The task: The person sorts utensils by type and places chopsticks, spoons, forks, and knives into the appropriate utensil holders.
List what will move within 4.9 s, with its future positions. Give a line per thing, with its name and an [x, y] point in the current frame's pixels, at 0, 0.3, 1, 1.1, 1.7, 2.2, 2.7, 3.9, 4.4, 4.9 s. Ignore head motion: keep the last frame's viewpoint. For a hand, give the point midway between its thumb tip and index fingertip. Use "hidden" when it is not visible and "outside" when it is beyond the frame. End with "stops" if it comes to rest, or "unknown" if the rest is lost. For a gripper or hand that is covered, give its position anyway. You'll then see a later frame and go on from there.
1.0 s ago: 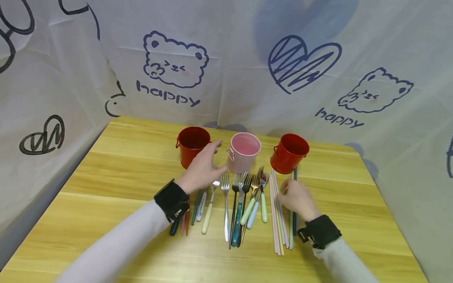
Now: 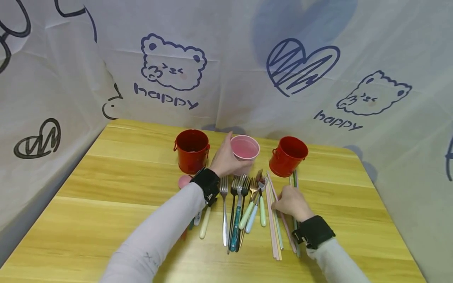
pink straw: [282, 214] [283, 212] [277, 164] [276, 155] [263, 124] [242, 130] [229, 136] stops
right hand: [273, 203] [275, 199] [273, 161] [271, 152] [259, 124] [249, 141] [257, 157] [292, 189] [294, 197] [293, 200]

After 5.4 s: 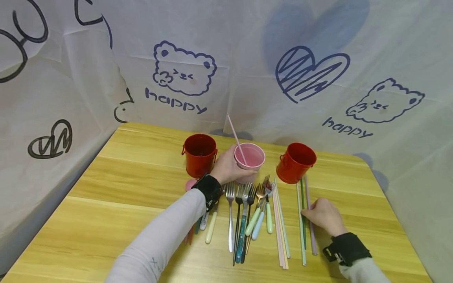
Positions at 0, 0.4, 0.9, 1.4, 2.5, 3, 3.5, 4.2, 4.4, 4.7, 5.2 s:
purple straw: [310, 214] [315, 207] [320, 190] [317, 175] [281, 128] [256, 139] stops
right hand: [301, 210] [306, 200] [314, 186] [309, 172] [272, 130] [255, 139] [263, 159] [296, 192] [300, 200] [300, 205] [304, 206]

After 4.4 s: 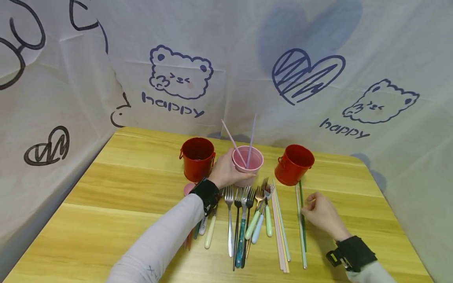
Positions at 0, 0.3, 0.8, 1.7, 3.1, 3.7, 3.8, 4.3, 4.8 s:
dark green straw: [303, 216] [303, 216] [309, 215] [312, 202] [289, 139] [264, 132] [253, 142] stops
right hand: [299, 202] [299, 207] [303, 208] [306, 194] [282, 142] [258, 139] [255, 145] [262, 161] [276, 184]

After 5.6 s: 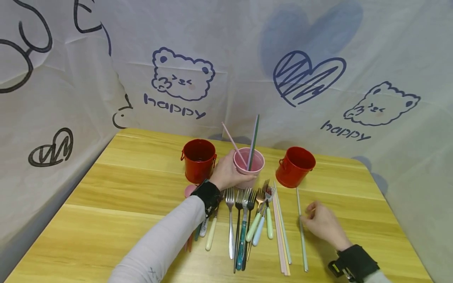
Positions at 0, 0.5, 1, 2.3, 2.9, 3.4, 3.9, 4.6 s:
pale green straw: [302, 228] [302, 227] [304, 228] [298, 210] [286, 175] [281, 143] [270, 130] [256, 141]
right hand: [298, 211] [295, 216] [295, 218] [291, 199] [281, 171] [277, 141] [267, 129] [253, 142]

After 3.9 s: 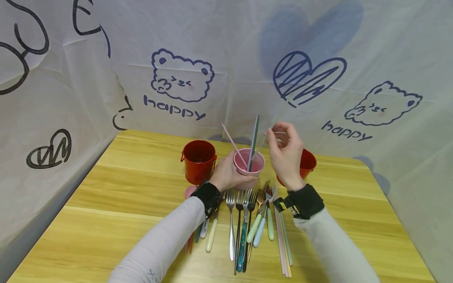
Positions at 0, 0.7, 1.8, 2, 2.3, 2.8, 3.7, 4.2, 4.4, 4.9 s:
pale green straw: [269, 131] [256, 142] [265, 148] stops
pale mint straw: [285, 226] [285, 226] [285, 226] [285, 226] [285, 226] [284, 225] [288, 223] [289, 215] [288, 208] [292, 182]
right hand: [266, 131] [253, 143] [270, 180] [275, 190] [277, 203] [278, 212] [280, 215] [282, 207] [281, 202] [284, 179]

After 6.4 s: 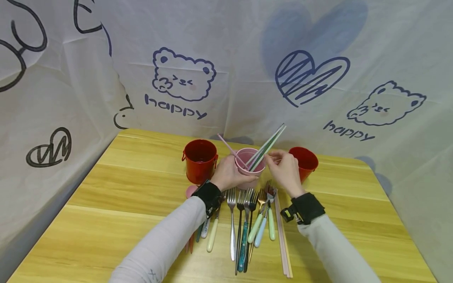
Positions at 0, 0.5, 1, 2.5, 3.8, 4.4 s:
left hand: [248, 164] [249, 164] [251, 163] [250, 155] [250, 161] [250, 161]
right hand: [263, 154] [259, 153] [258, 155] [272, 174] [278, 222] [278, 223]

